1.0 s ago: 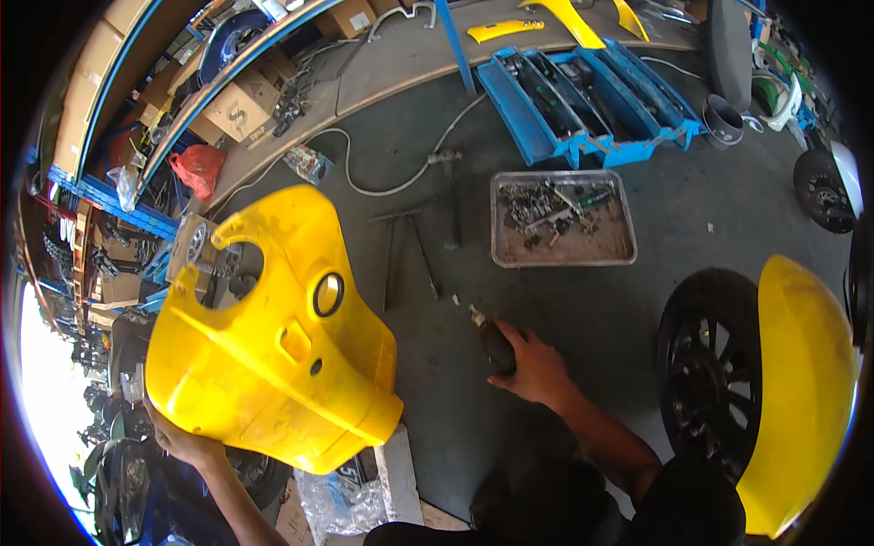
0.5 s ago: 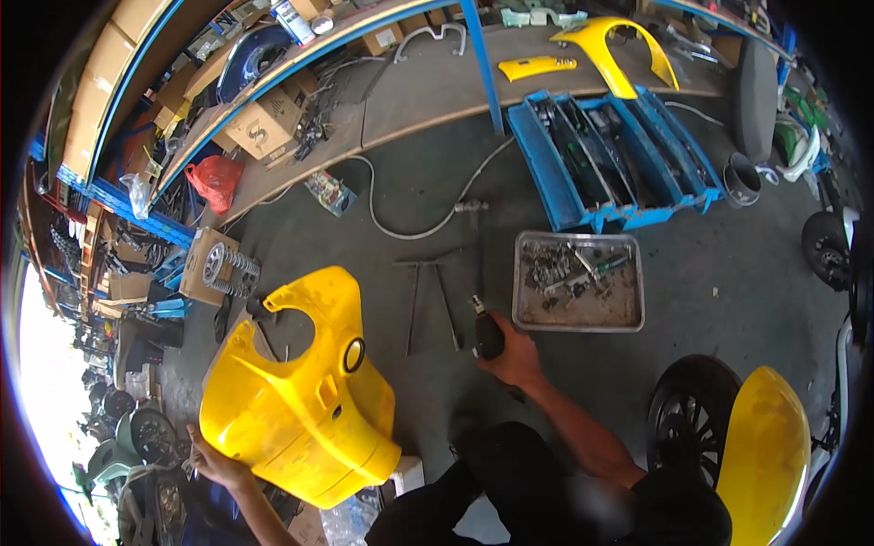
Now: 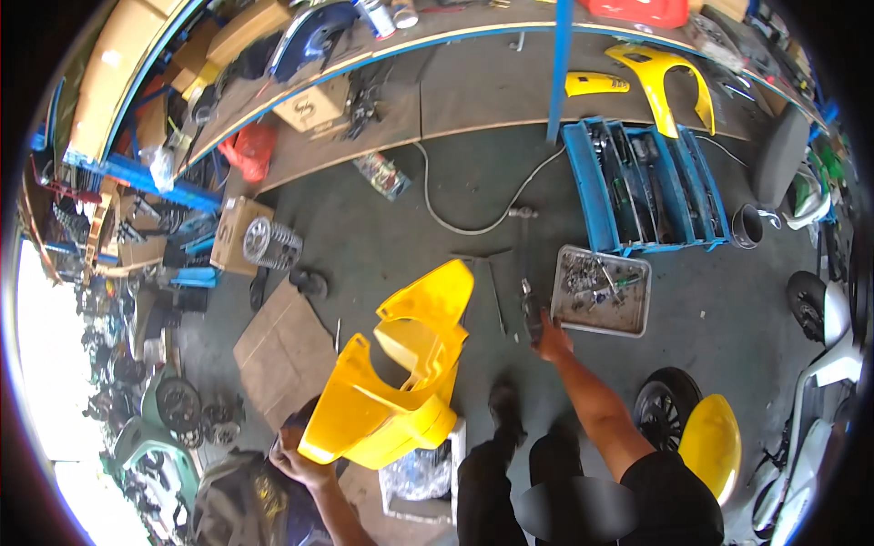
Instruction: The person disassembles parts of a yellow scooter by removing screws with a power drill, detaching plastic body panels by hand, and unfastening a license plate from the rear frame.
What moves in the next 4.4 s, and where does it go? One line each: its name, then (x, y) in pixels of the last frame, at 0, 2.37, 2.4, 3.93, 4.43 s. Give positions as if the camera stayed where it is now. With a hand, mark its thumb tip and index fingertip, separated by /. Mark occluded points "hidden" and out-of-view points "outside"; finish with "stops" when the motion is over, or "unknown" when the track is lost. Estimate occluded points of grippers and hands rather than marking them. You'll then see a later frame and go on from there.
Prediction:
yellow inner leg shield panel: (392, 382) (732, 157) (710, 165) (470, 88) (469, 94)
left hand: (279, 436)/(285, 441) (641, 403)/(637, 406) (627, 425)/(624, 426) (692, 355)/(667, 394) (742, 346)/(732, 370)
right hand: (532, 347)/(543, 310) (753, 148)/(743, 142) (736, 143)/(725, 138) (483, 95)/(478, 117) (611, 196)/(624, 198)

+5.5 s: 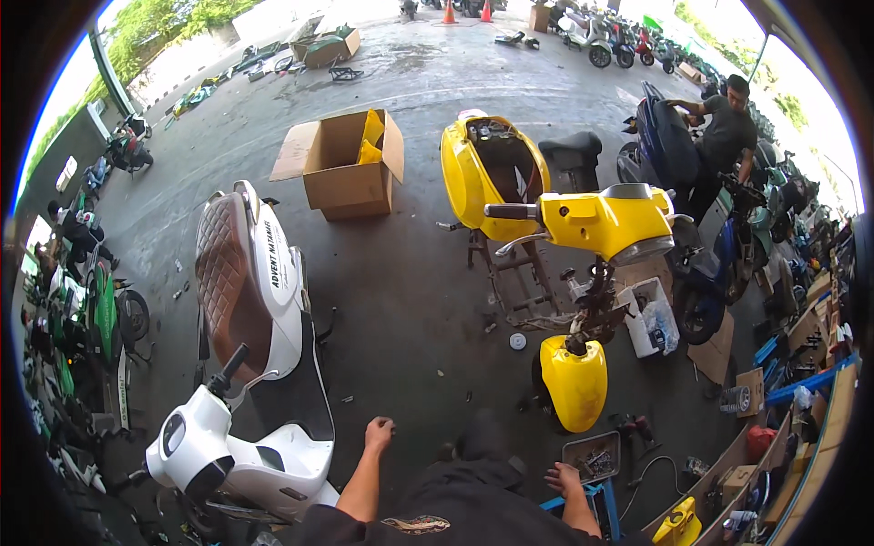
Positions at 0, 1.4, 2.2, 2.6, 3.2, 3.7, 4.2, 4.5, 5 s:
yellow rear body shell with tail light: (492, 171) (492, 171) (493, 163) (497, 161) (492, 144) (494, 128) (502, 113) (500, 110) (479, 96)
left hand: (389, 420)/(391, 422) (356, 160)/(349, 167) (471, 144)/(486, 134) (474, 140)/(486, 132) (461, 126)/(474, 121) (459, 113)/(476, 108) (472, 96)/(491, 92) (464, 94)/(482, 89) (442, 87)/(458, 78)
right hand: (556, 464)/(556, 462) (480, 220)/(473, 225) (490, 229)/(484, 234) (492, 220)/(486, 223) (484, 183)/(475, 186) (481, 164)/(473, 168) (471, 161)/(467, 166) (467, 154)/(465, 160) (473, 144)/(473, 154)

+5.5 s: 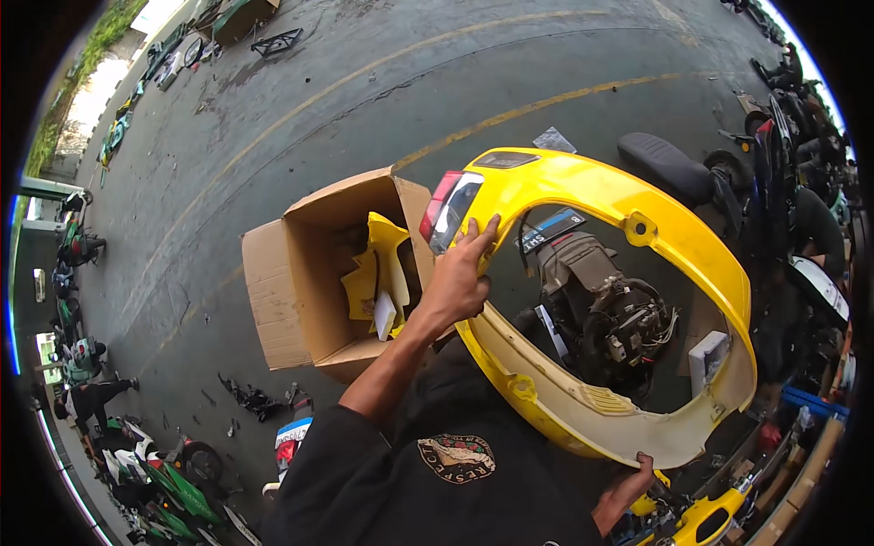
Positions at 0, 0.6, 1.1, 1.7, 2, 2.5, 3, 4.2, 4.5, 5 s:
yellow rear body shell with tail light: (594, 303) (626, 227) (753, 262) (737, 409) (667, 492) outside outside hidden hidden outside
left hand: (478, 277)/(494, 218) (401, 255)/(386, 200) (544, 184)/(552, 122) (698, 212)/(740, 189) (697, 299)/(737, 306) (605, 466)/(638, 475) (539, 513)/(560, 515) outside unknown
right hand: (643, 452)/(642, 440) (680, 412)/(688, 393) (712, 434)/(718, 425) (639, 500)/(640, 493) (516, 543)/(517, 538) outside outside unknown

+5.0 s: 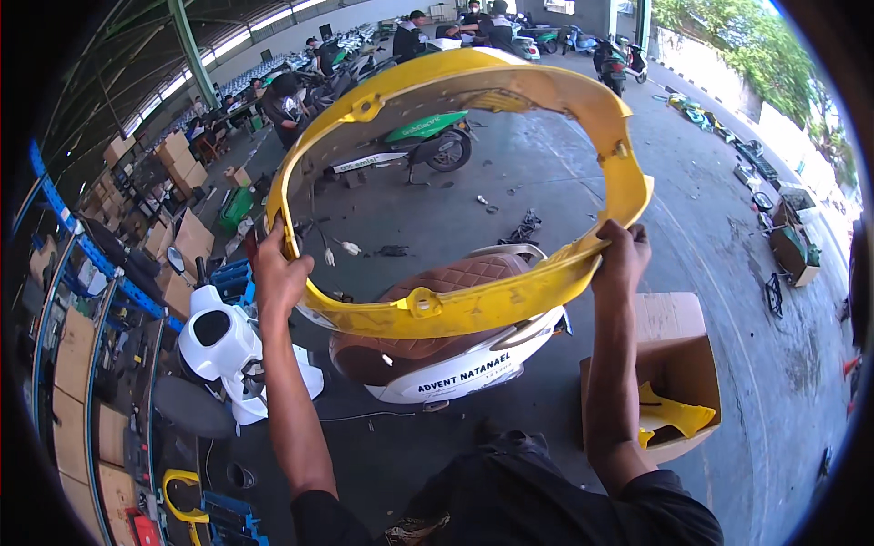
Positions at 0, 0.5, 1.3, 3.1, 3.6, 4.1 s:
yellow rear body shell with tail light: (457, 198) (451, 277) (436, 264) (184, 343) (146, 534) (232, 509)
left hand: (297, 259)/(283, 214) (343, 309)/(340, 281) (337, 319)/(330, 289) unknown
right hand: (607, 228)/(622, 233) (541, 255)/(550, 256) (535, 275)/(545, 281) unknown

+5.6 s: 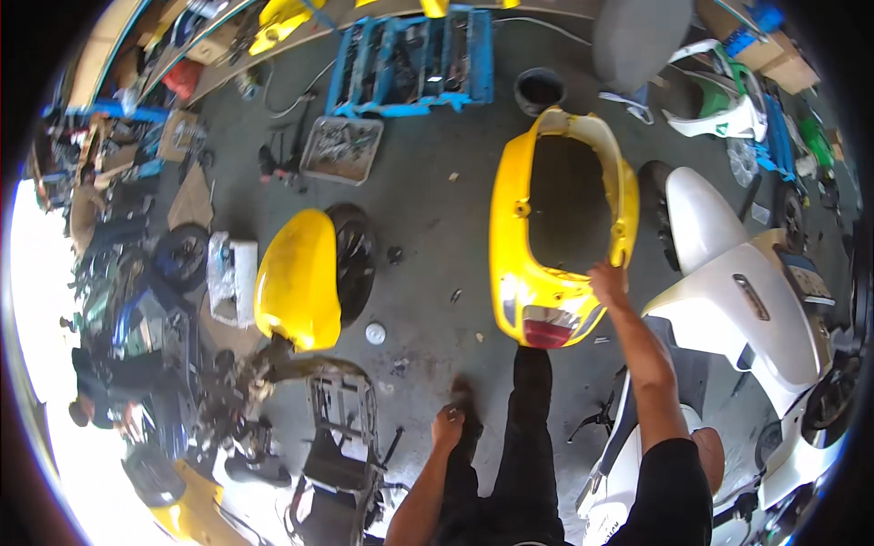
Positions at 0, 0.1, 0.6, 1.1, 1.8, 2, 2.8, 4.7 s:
yellow rear body shell with tail light: (563, 229) (569, 229) (571, 232) (561, 242) (529, 295) stops
left hand: (459, 413)/(454, 404) (449, 433)/(444, 424) (456, 514)/(454, 508) (450, 523)/(448, 515) (465, 509)/(466, 501) (452, 496)/(454, 487) (508, 460)/(508, 453) (480, 512)/(479, 504)
right hand: (589, 281)/(590, 280) (598, 281)/(599, 280) (613, 311)/(611, 291) (530, 356)/(529, 355) (526, 367)/(530, 358) (536, 365)/(540, 353) (329, 289)/(336, 282) (402, 358)/(407, 351)

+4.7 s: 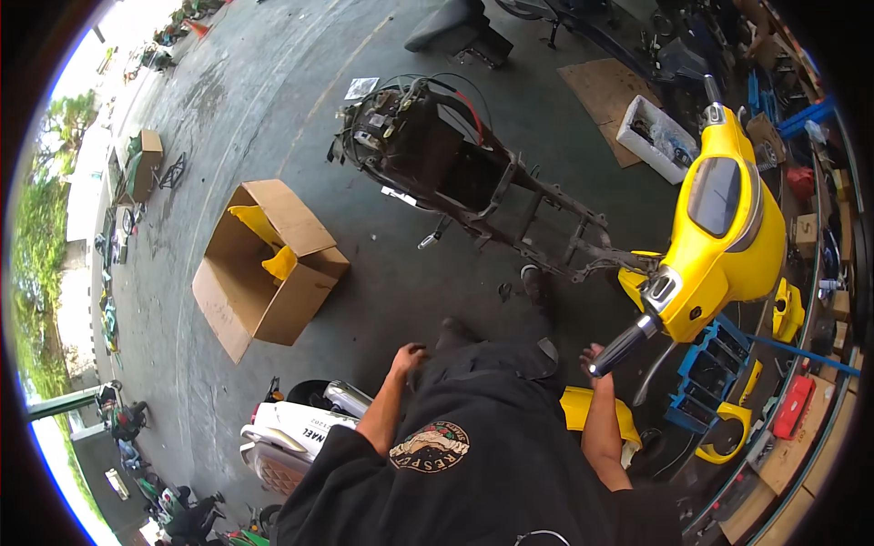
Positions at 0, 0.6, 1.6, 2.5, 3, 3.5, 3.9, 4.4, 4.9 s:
silver folding footpeg: (429, 240) (429, 240) (442, 254) (432, 235) hidden hidden hidden hidden hidden
left hand: (421, 345)/(422, 338) (331, 340)/(331, 334) (315, 334)/(314, 331) (313, 328)/(315, 326) (309, 220)/(311, 216) (323, 152)/(322, 155) (301, 193)/(295, 190) (314, 180)/(307, 177) (317, 175)/(319, 173)
right hand: (598, 343)/(595, 342) (479, 264)/(479, 264) (464, 242)/(465, 248) (452, 238)/(444, 238) (519, 266)/(520, 268) (500, 131)/(507, 133) (482, 134)/(481, 141) (467, 140)/(475, 142) (482, 122)/(484, 129)

